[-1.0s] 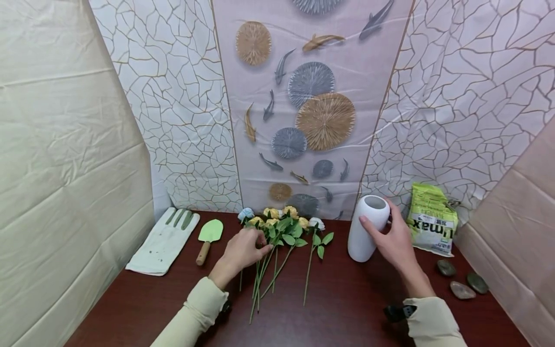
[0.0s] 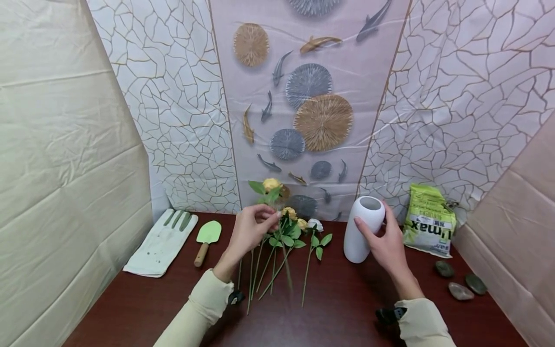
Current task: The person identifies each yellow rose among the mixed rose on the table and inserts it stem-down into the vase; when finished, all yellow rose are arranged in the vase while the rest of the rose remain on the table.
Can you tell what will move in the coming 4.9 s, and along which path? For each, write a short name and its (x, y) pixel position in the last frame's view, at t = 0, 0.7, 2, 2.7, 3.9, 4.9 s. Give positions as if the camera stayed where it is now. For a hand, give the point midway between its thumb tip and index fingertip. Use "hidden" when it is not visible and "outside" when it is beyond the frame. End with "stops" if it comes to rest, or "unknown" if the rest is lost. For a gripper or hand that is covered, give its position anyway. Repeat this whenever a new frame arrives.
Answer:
yellow rose: (277, 210) (292, 156) (377, 189) (388, 190) stops
yellow rose: (280, 237) (280, 237) (280, 237) (280, 237) (279, 236) (292, 217)
left hand: (286, 215) (305, 154) (373, 198) (339, 203) (283, 245) (296, 234)

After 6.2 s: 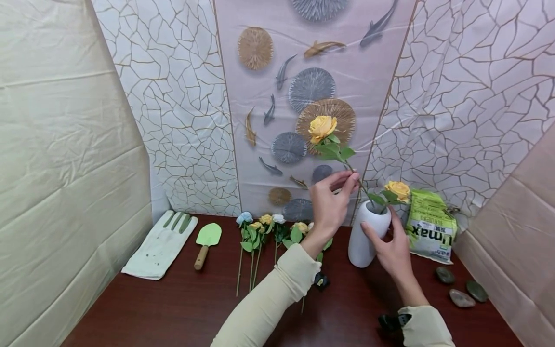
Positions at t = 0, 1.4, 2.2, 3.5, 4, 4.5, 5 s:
yellow rose: (341, 158) (358, 179) (371, 187) stops
yellow rose: (295, 237) (295, 237) (295, 237) (295, 237) (294, 251) (295, 251) (297, 241)
left hand: (362, 174) (370, 194) (365, 199) (297, 245) (298, 264) (299, 263) (301, 250)

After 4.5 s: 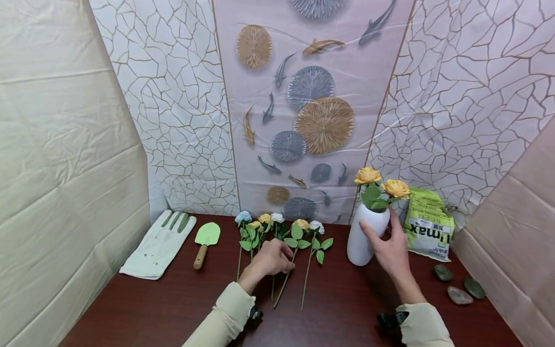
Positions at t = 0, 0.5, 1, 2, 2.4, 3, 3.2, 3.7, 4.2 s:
yellow rose: (295, 250) (296, 239) (301, 198) (356, 146) (373, 162) (382, 180) (374, 181) (373, 190) (374, 194)
left hand: (299, 261) (300, 249) (309, 214) (370, 169) (379, 186) (380, 200) (379, 199) (378, 198) (377, 204)

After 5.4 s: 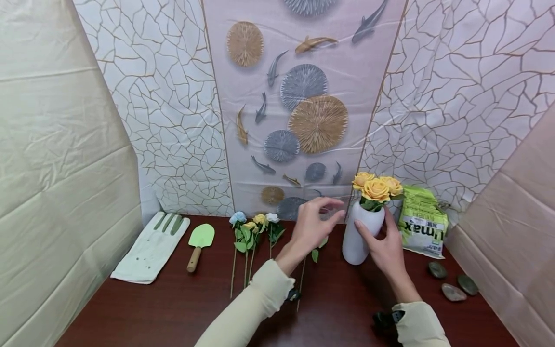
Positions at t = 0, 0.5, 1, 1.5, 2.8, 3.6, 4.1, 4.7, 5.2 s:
yellow rose: (255, 240) (255, 240) (255, 240) (255, 244) (295, 183) (373, 154) (392, 173) (401, 200) (399, 200)
left hand: (348, 207) (276, 220) (262, 245) (262, 254) (307, 197) (382, 173) (390, 192) (386, 208) (388, 206)

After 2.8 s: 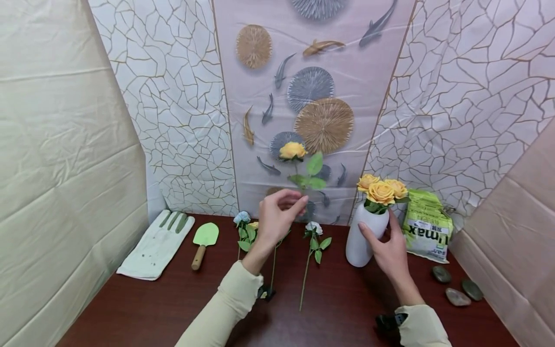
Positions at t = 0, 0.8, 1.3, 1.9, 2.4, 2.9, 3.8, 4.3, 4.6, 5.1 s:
yellow rose: (301, 183) (380, 156) (398, 175) (407, 202) (404, 202) (407, 204) (399, 199) (393, 205) stops
left hand: (312, 198) (388, 175) (395, 194) (391, 210) (393, 208) (400, 205) (397, 200) (390, 206) (388, 208) (332, 216)

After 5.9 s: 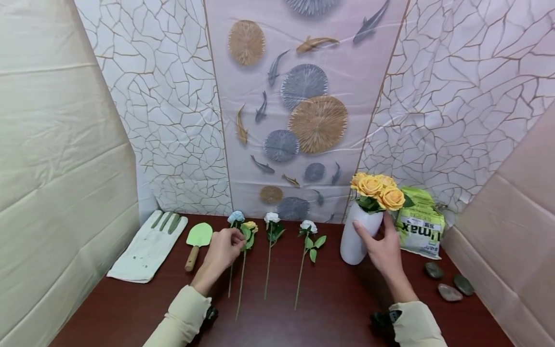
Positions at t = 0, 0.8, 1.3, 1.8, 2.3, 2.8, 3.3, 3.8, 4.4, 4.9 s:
yellow rose: (246, 247) (249, 250) (249, 249) (267, 215) (287, 174) (307, 153) (331, 160) (337, 174) (347, 182) (352, 184)
left hand: (251, 240) (254, 258) (255, 255) (273, 224) (299, 182) (319, 162) (341, 169) (350, 183) (360, 196) (360, 190)

